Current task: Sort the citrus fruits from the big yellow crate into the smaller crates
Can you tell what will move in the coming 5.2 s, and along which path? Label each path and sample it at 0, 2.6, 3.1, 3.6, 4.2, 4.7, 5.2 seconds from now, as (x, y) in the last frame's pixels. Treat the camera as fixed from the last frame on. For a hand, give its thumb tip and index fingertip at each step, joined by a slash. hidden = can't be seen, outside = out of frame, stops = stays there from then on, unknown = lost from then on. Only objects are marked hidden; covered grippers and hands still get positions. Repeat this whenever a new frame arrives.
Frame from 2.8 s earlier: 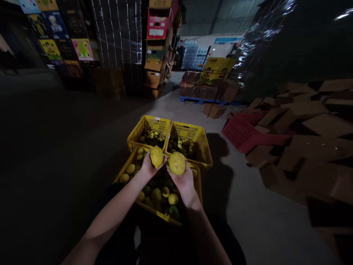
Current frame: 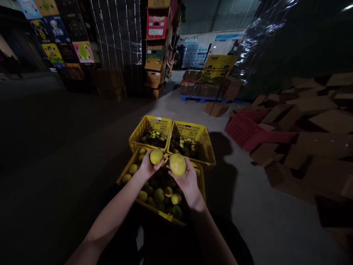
large yellow lemon: hidden hidden hidden hidden hidden (187, 178) (195, 170)
left hand: (154, 149)/(161, 148) (149, 152)/(152, 153) (142, 151)/(144, 152) (139, 175)/(139, 172) (145, 174)/(143, 164) (156, 169)/(154, 166) (141, 186)/(141, 180)

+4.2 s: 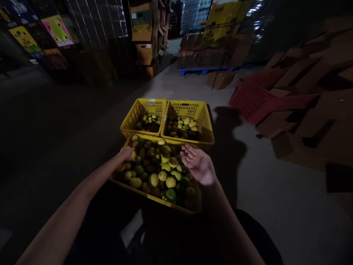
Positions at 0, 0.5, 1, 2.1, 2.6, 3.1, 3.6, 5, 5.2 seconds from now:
large yellow lemon: hidden (174, 163) (184, 153) (171, 149) (166, 158) (167, 158) (165, 156) (165, 146) (162, 146)
small yellow lemon: hidden hidden hidden (154, 148) (153, 153) (153, 153) (153, 152) (151, 139) (150, 141)
left hand: (138, 161)/(136, 151) (146, 156)/(146, 152) (134, 173)/(133, 168) (154, 154)/(155, 142) (149, 141)/(159, 159) (149, 141)/(156, 162) (153, 147)/(154, 149) (144, 140)/(148, 134) (148, 142)/(150, 133)
right hand: (190, 150)/(188, 145) (174, 149)/(170, 151) (188, 145)/(180, 145) (161, 155)/(174, 140) (169, 147)/(162, 153) (170, 147)/(163, 153) (168, 148)/(160, 152) (171, 147)/(171, 140) (168, 147)/(167, 141)

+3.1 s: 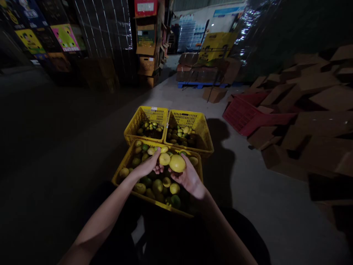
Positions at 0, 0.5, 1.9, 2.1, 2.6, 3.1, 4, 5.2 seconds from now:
large yellow lemon: (177, 163) (175, 162) (177, 152) (175, 153) (178, 161) (172, 161) (176, 161) (180, 163)
small yellow lemon: (164, 159) (164, 158) (164, 145) (163, 147) (165, 151) (162, 150) (162, 155) (158, 152)
left hand: (161, 147)/(166, 168) (164, 152)/(163, 155) (159, 146)/(160, 140) (162, 148)/(162, 139) (162, 149)/(163, 148) (167, 152)/(167, 148) (162, 147)/(166, 154) (155, 146)/(162, 143)
right hand: (180, 153)/(173, 159) (178, 154)/(170, 158) (184, 153)/(182, 147) (181, 154)/(178, 148) (179, 154)/(176, 153) (176, 155)/(173, 153) (178, 153)/(175, 149) (185, 152)/(176, 150)

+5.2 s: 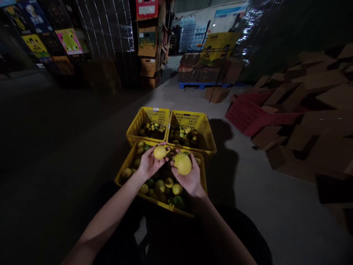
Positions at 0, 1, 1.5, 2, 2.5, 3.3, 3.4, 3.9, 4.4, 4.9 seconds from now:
large yellow lemon: (183, 163) (198, 168) hidden hidden hidden hidden hidden hidden hidden hidden
golden yellow lemon: hidden hidden hidden hidden hidden (177, 170) (181, 168) (197, 160) (193, 160) (185, 161)
left hand: (157, 147)/(165, 144) (144, 151)/(145, 150) (152, 155)/(152, 155) (142, 152)/(142, 153) (132, 176)/(133, 172) (159, 159)/(161, 161) (154, 162)/(155, 165) (167, 173)/(164, 175) unknown
right hand: (188, 153)/(179, 151) (200, 160)/(196, 159) unknown

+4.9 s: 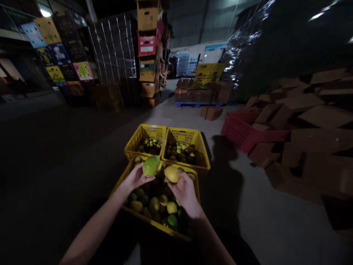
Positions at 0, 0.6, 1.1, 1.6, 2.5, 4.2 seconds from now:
golden yellow lemon: (172, 174) (160, 172) (160, 175) (156, 180) (149, 174) (147, 171)
large green citrus fruit: (151, 166) (142, 169) (146, 174) (139, 178) (135, 173) (143, 185)
left hand: (145, 163)/(151, 165) (141, 160)/(145, 159) (145, 162)/(150, 165) (139, 165)/(144, 169) (134, 161)/(137, 162) (144, 166)/(147, 167)
right hand: (176, 172)/(175, 169) (165, 166)/(157, 172) (167, 167)/(158, 176) (158, 175)/(159, 172) (152, 183)/(152, 175) (137, 191)/(141, 173)

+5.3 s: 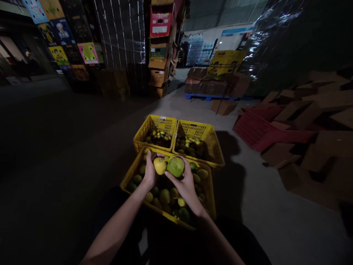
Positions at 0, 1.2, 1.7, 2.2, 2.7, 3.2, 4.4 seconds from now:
golden yellow lemon: (160, 166) (162, 162) (162, 162) (165, 160) (169, 157) (167, 154) (164, 157)
large green citrus fruit: (176, 166) (179, 168) (180, 170) (178, 168) (186, 159) (184, 158) (180, 163)
left hand: (151, 151)/(162, 157) (158, 153)/(167, 157) (158, 154)/(167, 158) unknown
right hand: (167, 171)/(177, 158) (182, 160)/(178, 160) (184, 159)/(179, 160) (180, 160)/(175, 162) (181, 164)/(192, 153) (180, 166)/(190, 154) (173, 170)/(180, 155)

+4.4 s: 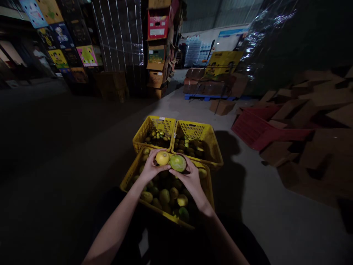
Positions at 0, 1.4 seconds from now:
large green citrus fruit: (178, 163) (190, 184)
left hand: (171, 167)/(166, 151) (159, 162)/(161, 162)
right hand: (171, 170)/(177, 155) (190, 174)/(188, 176)

